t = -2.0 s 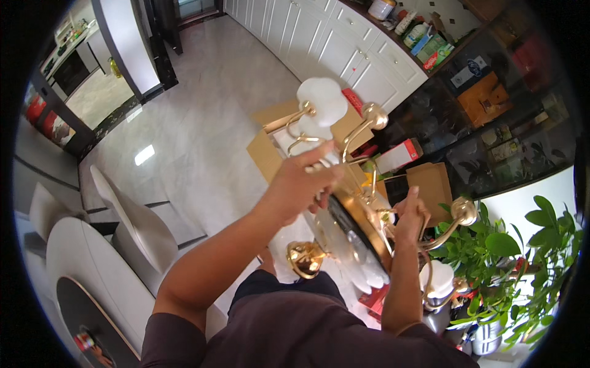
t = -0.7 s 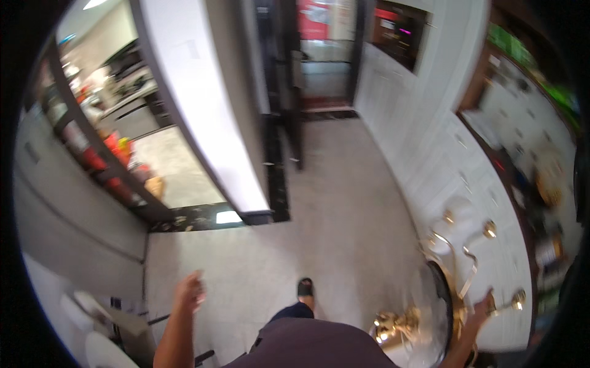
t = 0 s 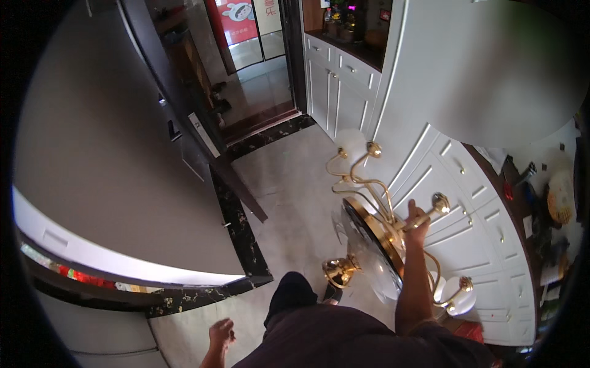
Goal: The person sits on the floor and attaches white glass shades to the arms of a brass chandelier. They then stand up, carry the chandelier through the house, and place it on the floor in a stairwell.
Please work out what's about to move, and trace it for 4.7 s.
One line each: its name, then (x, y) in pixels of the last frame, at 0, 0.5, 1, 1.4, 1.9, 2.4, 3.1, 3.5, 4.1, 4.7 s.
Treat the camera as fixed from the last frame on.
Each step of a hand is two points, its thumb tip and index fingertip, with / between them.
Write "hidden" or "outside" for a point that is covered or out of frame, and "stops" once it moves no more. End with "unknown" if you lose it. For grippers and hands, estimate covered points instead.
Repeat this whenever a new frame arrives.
brass chandelier with white glass shades: (383, 237) (315, 144) (277, 100) (264, 84) (252, 77) (251, 64) (258, 54) (255, 51) (254, 42) (253, 33)
red cartoon mesh curtain panel: (238, 20) (238, 20) (238, 20) (238, 20) (238, 20) (238, 20) (238, 20) (238, 20) (227, 22) (226, 9)
left hand: (230, 323)/(232, 322) (242, 288)/(244, 289) (242, 206)/(243, 207) (237, 160)/(238, 161) (223, 133)/(224, 134) (209, 94)/(209, 96) (232, 35)/(232, 36) (239, 32)/(240, 34) (244, 23)/(243, 23) (223, 27)/(223, 27)
right hand: (413, 202)/(409, 219) (327, 115)/(331, 128) (288, 77)/(287, 79) (270, 62)/(269, 66) (261, 64)/(259, 65) (260, 55)/(259, 56) (267, 46)/(271, 47) (263, 48)/(262, 49) (258, 39)/(258, 41) (258, 31)/(258, 32)

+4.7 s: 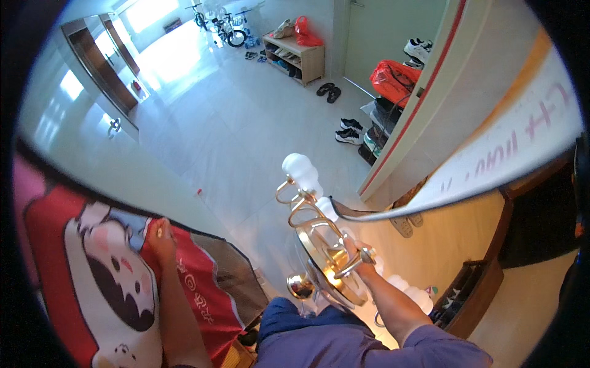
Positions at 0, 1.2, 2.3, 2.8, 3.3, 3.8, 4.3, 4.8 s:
brass chandelier with white glass shades: (330, 259) (313, 101) (317, 50) (328, 61) (337, 52) (338, 53) (343, 57) (356, 58)
red cartoon mesh curtain panel: (124, 276) hidden (316, 367) stops
pale green door with lever handle: (387, 37) (387, 37) (387, 37) (387, 37) (386, 20) (384, 24) (392, 27) (412, 30)
left hand: (167, 221)/(165, 219) (229, 73)/(229, 73) (312, 3)/(314, 6) (360, 4)/(360, 6) (363, 5)/(362, 6) (362, 8)/(359, 10) (368, 7)/(365, 9) (381, 7)/(378, 8)
right hand: (345, 243)/(347, 253) (334, 91)/(334, 100) (335, 46)/(329, 51) (336, 61)/(334, 65) (341, 53)/(338, 52) (342, 54)/(340, 54) (348, 58)/(347, 60) (361, 59)/(359, 60)

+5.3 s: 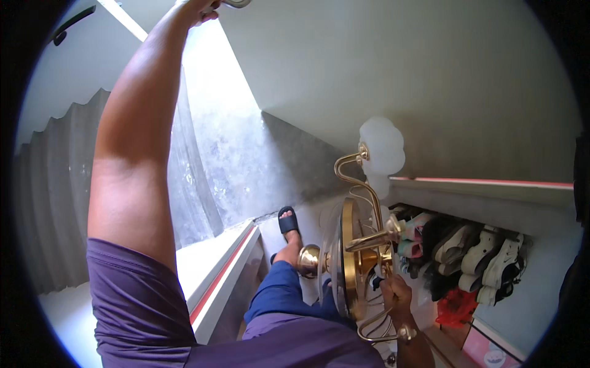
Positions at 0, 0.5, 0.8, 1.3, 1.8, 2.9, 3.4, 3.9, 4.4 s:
brass chandelier with white glass shades: (360, 259) (341, 193) (322, 148) (258, 74) (237, 7) outside outside stops
pale green door with lever handle: (387, 74) (399, 50) (380, 11) outside outside outside stops
left hand: outside/(214, 7) outside outside outside outside outside outside outside outside
right hand: (385, 283)/(389, 292) (360, 207)/(371, 218) (335, 161)/(347, 170) (261, 68)/(264, 74) (236, 13)/(240, 12) outside outside outside outside

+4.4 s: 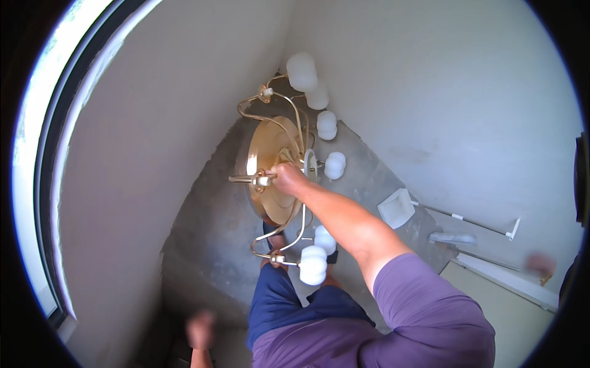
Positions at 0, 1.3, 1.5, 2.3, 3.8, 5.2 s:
brass chandelier with white glass shades: (280, 167) (267, 171) (262, 172) (254, 185) (249, 196) hidden
bunch of small light bulbs: hidden hidden hidden (283, 359) (283, 351) (429, 333)
left hand: (209, 320)/(209, 323) (238, 341)/(235, 340) (246, 344)/(243, 344) (287, 353)/(284, 351) (283, 346)/(283, 345) (439, 330)/(432, 332)
right hand: (273, 178)/(268, 174) (233, 177)/(238, 175) (232, 169)/(237, 167) (236, 165)/(242, 160) (290, 239)/(293, 232) (353, 362)/(350, 361)

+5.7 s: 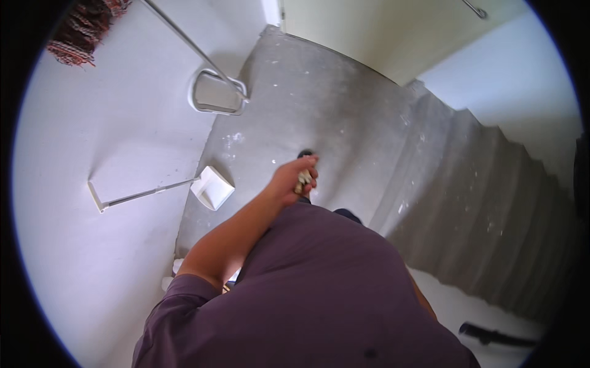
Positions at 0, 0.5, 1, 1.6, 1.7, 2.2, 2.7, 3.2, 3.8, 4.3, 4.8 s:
pale green door with lever handle: (378, 28) (378, 28) outside outside outside outside (204, 1) (204, 1) (204, 1) hidden hidden
bunch of small light bulbs: (303, 180) (246, 128) (301, 123) (329, 138) (330, 154) hidden hidden hidden hidden hidden hidden
left hand: (312, 159)/(316, 160) (249, 105)/(251, 108) (295, 102)/(298, 114) (321, 114)/(323, 118) (322, 132)/(327, 138) (337, 151)/(336, 147) (346, 124)/(344, 118) (365, 25)/(360, 24) outside outside outside
right hand: (380, 259)/(380, 262) (434, 56)/(435, 52) (430, 7)/(429, 1) (430, 19)/(428, 18) (425, 25)/(424, 25) (433, 153)/(422, 149) (439, 104)/(439, 102) (444, 90)/(445, 93) (433, 44)/(433, 49) (433, 7)/(436, 10) outside

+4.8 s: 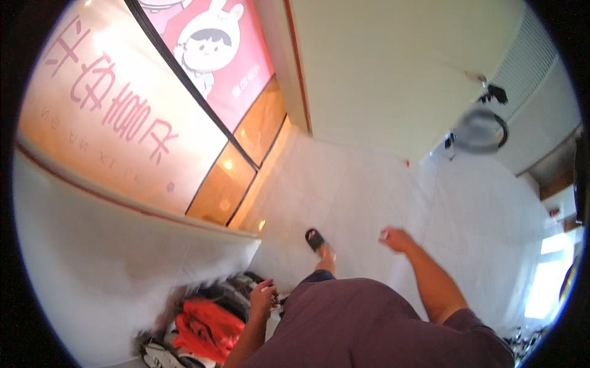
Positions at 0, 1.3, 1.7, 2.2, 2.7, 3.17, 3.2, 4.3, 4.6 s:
red cartoon mesh curtain panel: (219, 55) (266, 3) (322, 41) hidden hidden hidden hidden hidden hidden
white mesh curtain panel with red lettering: (115, 115) (134, 130) hidden hidden hidden hidden hidden hidden hidden
bunch of small light bulbs: hidden (180, 117) (200, 122) (191, 76) (179, 69) (165, 75) (167, 74) (144, 64) (140, 68)
left hand: (274, 288)/(272, 280) (175, 113)/(172, 111) (196, 118)/(199, 119) (188, 75)/(191, 74) (178, 66)/(180, 68) (167, 71)/(168, 74) (164, 72)/(166, 75) (143, 63)/(144, 64) (139, 68)/(140, 68)
right hand: (379, 242)/(383, 233) (244, 45)/(245, 43) (299, 90)/(305, 89) (233, 67)/(237, 67) (238, 64)/(243, 63) (215, 61)/(219, 61) (211, 61)/(214, 61) (185, 69)/(186, 69) (168, 58)/(169, 58)

